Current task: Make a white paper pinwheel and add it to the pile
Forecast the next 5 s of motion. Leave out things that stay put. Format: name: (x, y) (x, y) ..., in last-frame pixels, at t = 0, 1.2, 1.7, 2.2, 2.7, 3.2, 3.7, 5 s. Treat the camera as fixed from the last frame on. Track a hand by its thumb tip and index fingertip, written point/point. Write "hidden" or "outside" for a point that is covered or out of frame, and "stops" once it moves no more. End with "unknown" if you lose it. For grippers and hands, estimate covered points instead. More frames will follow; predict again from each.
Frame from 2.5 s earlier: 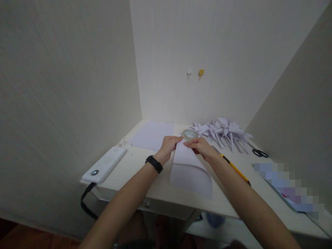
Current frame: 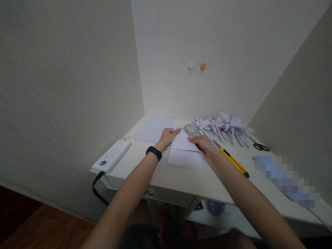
white paper sheet: (185, 151) (185, 154) (188, 150) (199, 163) (199, 166) (201, 169) (201, 162) (203, 168)
left hand: (182, 129)/(176, 137) (183, 132)/(180, 135) (182, 130)/(179, 135) (188, 135)/(184, 137) (178, 129)/(177, 131) (191, 154)/(192, 150) (189, 149)/(191, 144) (192, 159)/(192, 158)
right hand: (186, 139)/(190, 143) (195, 152)/(198, 156) (214, 151)/(212, 151) (203, 155)/(204, 156) (206, 159)/(206, 159) (204, 159)/(203, 157) (204, 152)/(203, 152) (198, 157)/(196, 158)

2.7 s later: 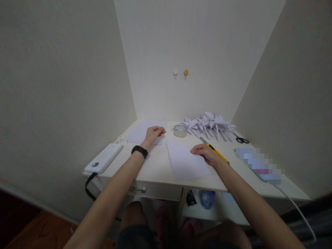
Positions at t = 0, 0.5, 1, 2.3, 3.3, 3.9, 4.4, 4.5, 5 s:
white paper sheet: (186, 160) (188, 164) (188, 158) (189, 162) (187, 158) (193, 153) (196, 150) (196, 151) (193, 157)
left hand: (166, 129)/(166, 131) (179, 150)/(179, 147) (176, 146)/(178, 142) (180, 155)/(180, 155) (180, 149)/(178, 150) (176, 147)/(175, 148) (174, 135)/(174, 139) (178, 136)/(177, 141) (181, 146)/(176, 148)
right hand: (192, 153)/(192, 154) (190, 154)/(189, 153) (190, 148)/(190, 148) (185, 153)/(184, 154) (182, 146)/(181, 148) (189, 142)/(190, 145) (193, 139)/(197, 142) (191, 140)/(194, 143) (189, 145)/(190, 148)

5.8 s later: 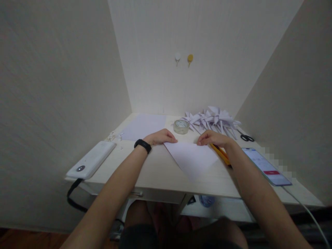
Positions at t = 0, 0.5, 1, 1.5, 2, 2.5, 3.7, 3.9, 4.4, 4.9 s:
white paper sheet: (192, 156) (186, 150) (184, 141) (182, 136) (180, 137) (180, 139) (192, 160) (190, 161) (187, 120) (187, 136)
left hand: (178, 143)/(174, 145) (173, 138)/(170, 140) (166, 123)/(168, 128) (174, 130)/(175, 128) (175, 131)/(178, 127) (166, 119)/(174, 122) (180, 141)/(175, 147) (184, 153)/(176, 154) (182, 126)/(180, 129) (178, 128)/(175, 132)
right hand: (199, 146)/(199, 147) (195, 145)/(187, 131) (188, 135)/(184, 135) (188, 132)/(188, 130) (186, 136)/(186, 131) (188, 135)/(187, 129) (196, 146)/(194, 146) (196, 143)/(194, 142) (192, 124)/(191, 123) (191, 134)/(191, 134)

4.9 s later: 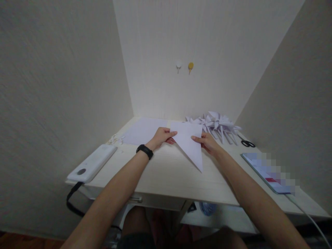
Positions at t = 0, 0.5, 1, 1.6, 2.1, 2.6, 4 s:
white paper sheet: (188, 140) (189, 144) (186, 138) (177, 129) (183, 139) (184, 142) (181, 150)
left hand: (179, 133)/(176, 136) (176, 138)/(176, 137) (175, 127)/(178, 127) (178, 126)/(176, 124) (187, 138)/(185, 137) (188, 139)/(184, 140) (189, 138)/(182, 143)
right hand: (191, 138)/(192, 138) (193, 142)/(192, 137) (193, 136)/(190, 131) (186, 137)/(186, 125) (190, 132)/(190, 132) (192, 131)/(192, 132) (189, 133)/(190, 138)

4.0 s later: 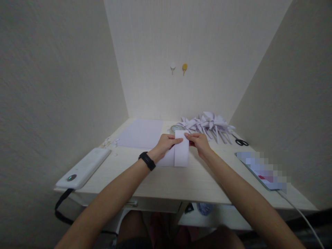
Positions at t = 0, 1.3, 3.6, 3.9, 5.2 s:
white paper sheet: (177, 151) (177, 152) (171, 155) (171, 155) (181, 154)
left hand: (185, 140)/(178, 144) (181, 139)/(172, 142) (170, 138)/(169, 137) (170, 138)/(169, 137) (174, 148)/(174, 148)
right hand: (184, 134)/(185, 139) (181, 140)/(184, 144) (177, 154)/(182, 156) (177, 154)/(182, 156) (184, 143)/(187, 145)

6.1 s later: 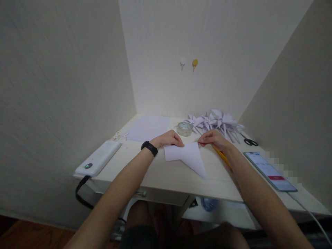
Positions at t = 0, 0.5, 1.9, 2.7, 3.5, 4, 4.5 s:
white paper sheet: (187, 154) (194, 147) (190, 155) (192, 154) (192, 148) (190, 155) (184, 142)
left hand: (183, 147)/(183, 147) (185, 141)/(185, 142) (183, 148)/(183, 148) (184, 145)/(183, 146) (182, 131)/(181, 138) (186, 144)/(182, 147) (178, 134)/(175, 137)
right hand: (199, 142)/(198, 142) (195, 136)/(198, 138) (188, 146)/(191, 147) (189, 143)/(191, 145) (192, 139)/(195, 141) (190, 145)/(191, 146) (201, 134)/(198, 133)

